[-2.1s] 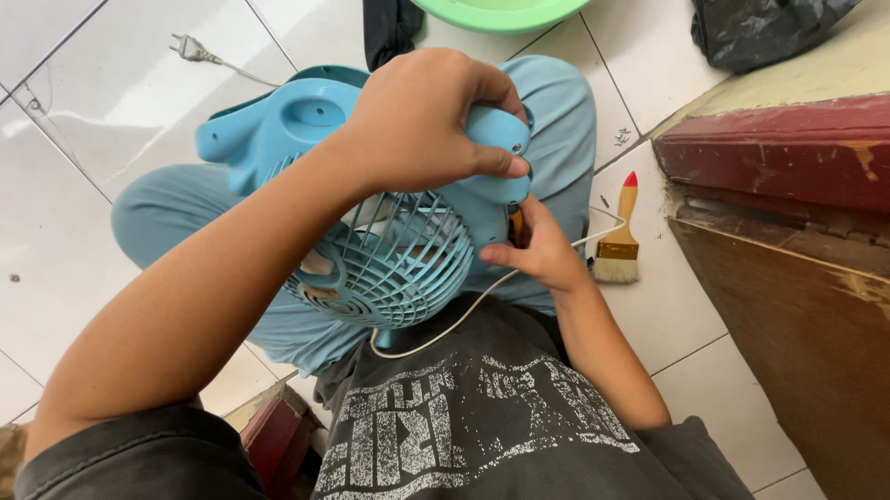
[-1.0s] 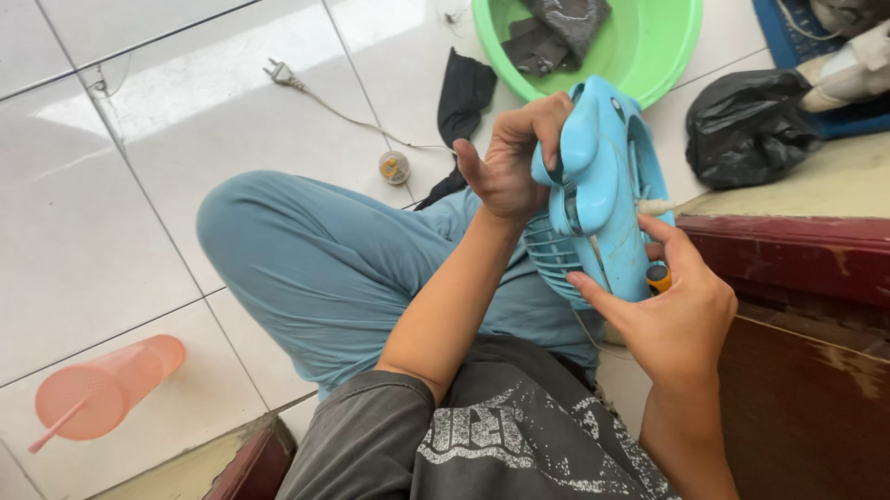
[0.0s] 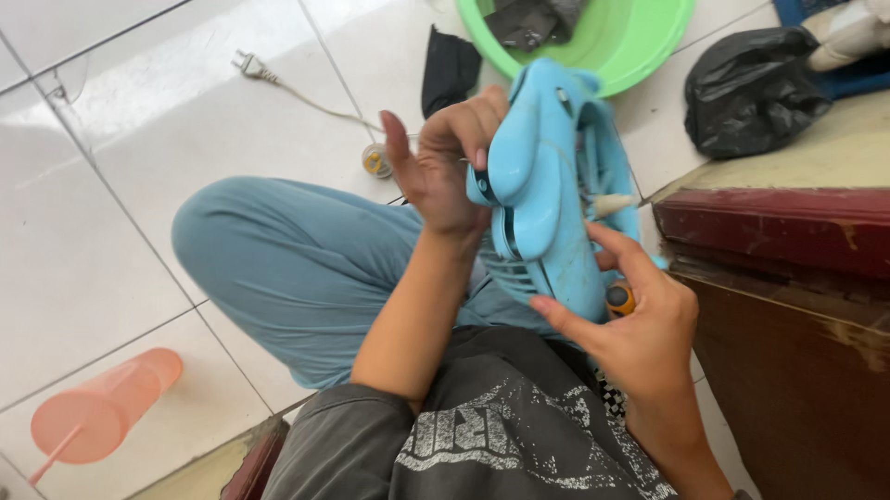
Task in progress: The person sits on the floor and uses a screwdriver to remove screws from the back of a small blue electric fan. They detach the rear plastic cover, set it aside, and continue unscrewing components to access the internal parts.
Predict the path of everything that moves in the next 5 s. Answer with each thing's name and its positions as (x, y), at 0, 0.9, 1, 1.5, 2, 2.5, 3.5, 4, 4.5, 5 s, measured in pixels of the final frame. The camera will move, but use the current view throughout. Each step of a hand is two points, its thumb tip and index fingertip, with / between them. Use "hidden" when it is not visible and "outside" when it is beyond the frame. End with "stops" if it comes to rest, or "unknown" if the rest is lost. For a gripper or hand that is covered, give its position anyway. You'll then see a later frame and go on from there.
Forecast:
small blue electric fan: (553, 194) (536, 228) (536, 226) (533, 226) (520, 230) (516, 242) (542, 219) stops
orange and black screwdriver: (620, 299) hidden hidden hidden hidden hidden (558, 140) (549, 143) (554, 139) (675, 152)
left hand: (378, 116)/(469, 168) (582, 41)/(623, 95) (588, 32)/(624, 87) (664, 88)/(630, 95) (610, 116)/(620, 111) (535, 67)/(522, 100) (543, 73)/(534, 126) (566, 75)/(540, 153) (576, 77)/(542, 144) (552, 118)/(537, 123)
right hand: (536, 295)/(584, 225) (630, 242)/(582, 215) (633, 234)/(584, 209) (639, 229)/(587, 212) (629, 239)/(578, 221) (635, 242)/(592, 222) (528, 139)/(534, 130) (533, 148)/(542, 138) (540, 142)/(549, 134) (644, 155)/(648, 153)

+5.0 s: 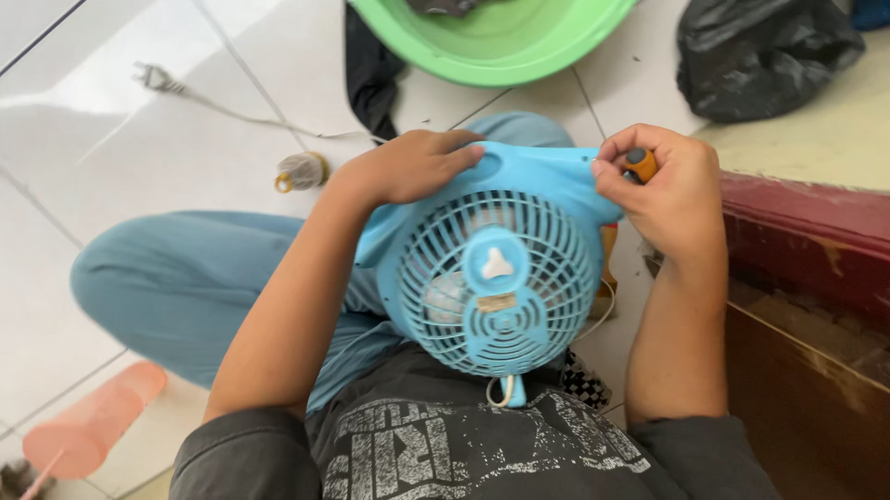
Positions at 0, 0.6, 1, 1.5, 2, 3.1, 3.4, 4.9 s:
orange and black screwdriver: (638, 164) (610, 207) (621, 203) (652, 72) (621, 188) (559, 92) hidden (683, 206)
left hand: (483, 149)/(478, 140) (533, 159)/(531, 121) (618, 149)/(619, 125) (583, 108)/(606, 81) (628, 148)/(608, 152) (388, 138)/(394, 112) (407, 134)/(412, 113) (645, 165)/(646, 157)
right hand: (602, 171)/(607, 167) (601, 190)/(606, 195) (606, 182)/(610, 184) (635, 68)/(650, 59) (607, 172)/(617, 171) (519, 121)/(499, 96) (470, 206)/(461, 158) (653, 171)/(662, 175)

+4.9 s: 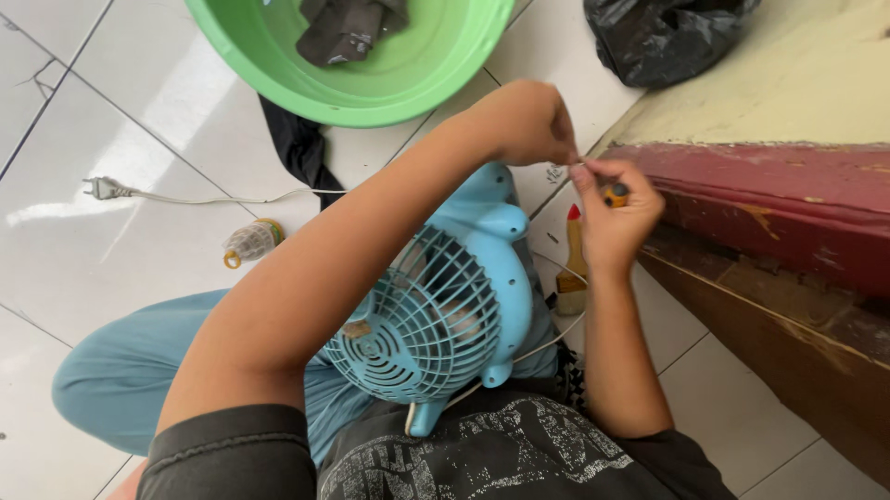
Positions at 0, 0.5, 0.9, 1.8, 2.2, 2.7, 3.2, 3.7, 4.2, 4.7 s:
small blue electric fan: (431, 299) (431, 299) (431, 299) (406, 307) (409, 307) (411, 295) (416, 292) (418, 288) (414, 296) (411, 299)
orange and black screwdriver: (613, 196) (565, 201) (579, 220) (536, 280) (539, 278) (539, 276) hidden hidden hidden hidden
left hand: (564, 165)/(566, 155) (519, 147)/(557, 142) (479, 147)/(493, 119) (420, 242)/(424, 193) (434, 231)/(434, 180) (440, 217)/(440, 170) (430, 202)/(425, 154) (329, 277)/(283, 252) (321, 336)/(313, 306) (323, 339)/(304, 309)
right hand: (575, 167)/(586, 169) (550, 188)/(558, 184) (554, 200)/(551, 185) (520, 303)/(513, 254) (527, 291)/(521, 244) (525, 285)/(523, 238) (534, 270)/(519, 239) (540, 266)/(516, 236) (546, 257)/(517, 228) (544, 253)/(508, 240)

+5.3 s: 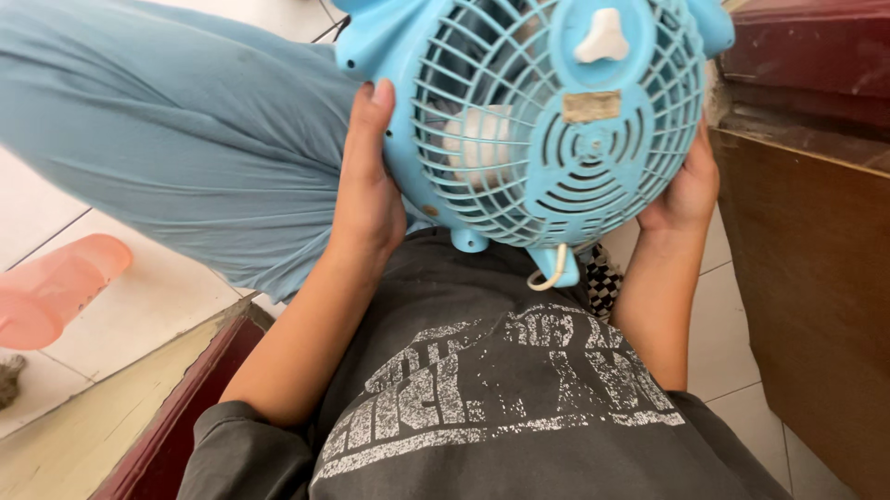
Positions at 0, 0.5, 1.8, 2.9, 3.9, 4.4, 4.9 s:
small blue electric fan: (540, 97) (542, 91) (556, 88) (568, 136) (583, 122) (585, 125) (601, 136)
left hand: (383, 95)/(403, 74) (318, 114)/(387, 86) (345, 99)/(396, 70) (344, 75)/(417, 69) outside outside outside
right hand: (690, 108)/(671, 73) (672, 96)/(665, 75) (665, 101)/(666, 83) (763, 122)/(734, 143) outside outside outside/(614, 44)

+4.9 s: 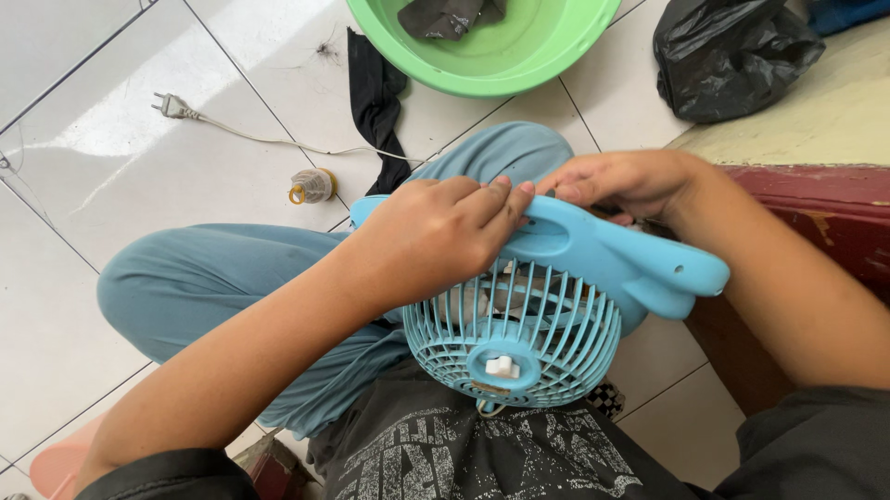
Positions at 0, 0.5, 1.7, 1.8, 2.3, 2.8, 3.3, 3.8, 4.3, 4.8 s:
small blue electric fan: (521, 292) (521, 297) (482, 308) (484, 312) (481, 307) (498, 318) (481, 295) (455, 283) (449, 283) (570, 258)
orange and black screwdriver: hidden hidden (642, 246) (641, 252) (616, 262) (596, 251) (580, 286) (441, 378) hidden hidden
left hand: (488, 224)/(524, 181) (511, 246)/(525, 211) (442, 405)/(455, 395) (436, 406)/(451, 398) (433, 387)/(444, 384) (464, 344)/(451, 317) (414, 358)/(350, 276) (356, 264)/(307, 194) (355, 251)/(302, 176) (369, 197)/(422, 183)
right hand: (562, 192)/(526, 224) (555, 193)/(527, 214) (599, 354)/(560, 241) (598, 361)/(559, 247) (570, 362)/(548, 258) (542, 338)/(528, 251) (507, 381)/(532, 262) (407, 437)/(430, 330) (417, 433)/(427, 316) (717, 296)/(665, 204)

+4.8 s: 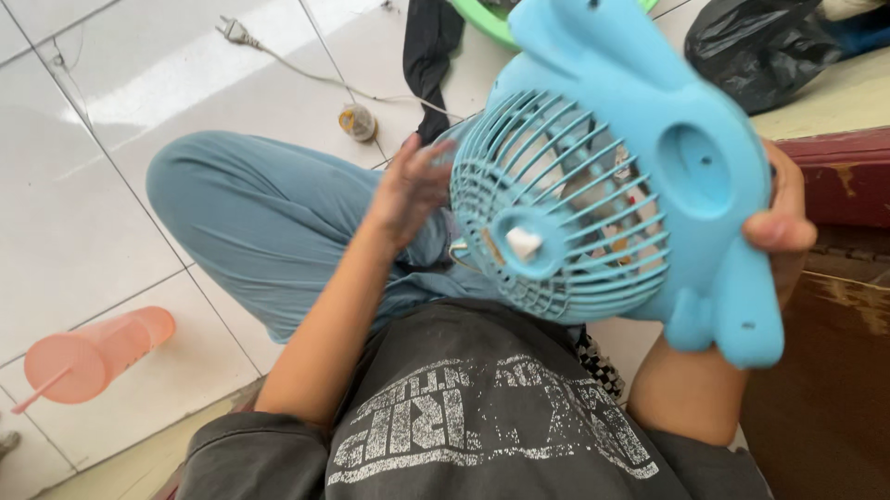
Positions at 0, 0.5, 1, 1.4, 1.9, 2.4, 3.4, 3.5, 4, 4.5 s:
small blue electric fan: (612, 187) (617, 160) (556, 185) (509, 185) (496, 193) (503, 164) (499, 188) (503, 186) (501, 183) (511, 200)
orange and black screwdriver: hidden hidden hidden (645, 197) (627, 279) (590, 319) (592, 296) (597, 291) (627, 370) (520, 341)
left hand: (414, 131)/(462, 136) (461, 133)/(496, 148) (433, 185)/(444, 176) (401, 184)/(391, 159) (371, 189)/(392, 174) (405, 217)/(408, 211) (392, 183)/(423, 179) (394, 175)/(428, 172) (384, 201)/(425, 183) (395, 208)/(436, 195)
right hand: (757, 216)/(711, 142) (743, 125)/(707, 98) (655, 164)/(631, 161) (625, 181)/(630, 170) (632, 290)/(653, 240) (617, 319)/(634, 290) (617, 281)/(617, 253) (621, 272)/(621, 246) (645, 382)/(684, 367) (517, 356)/(559, 351)

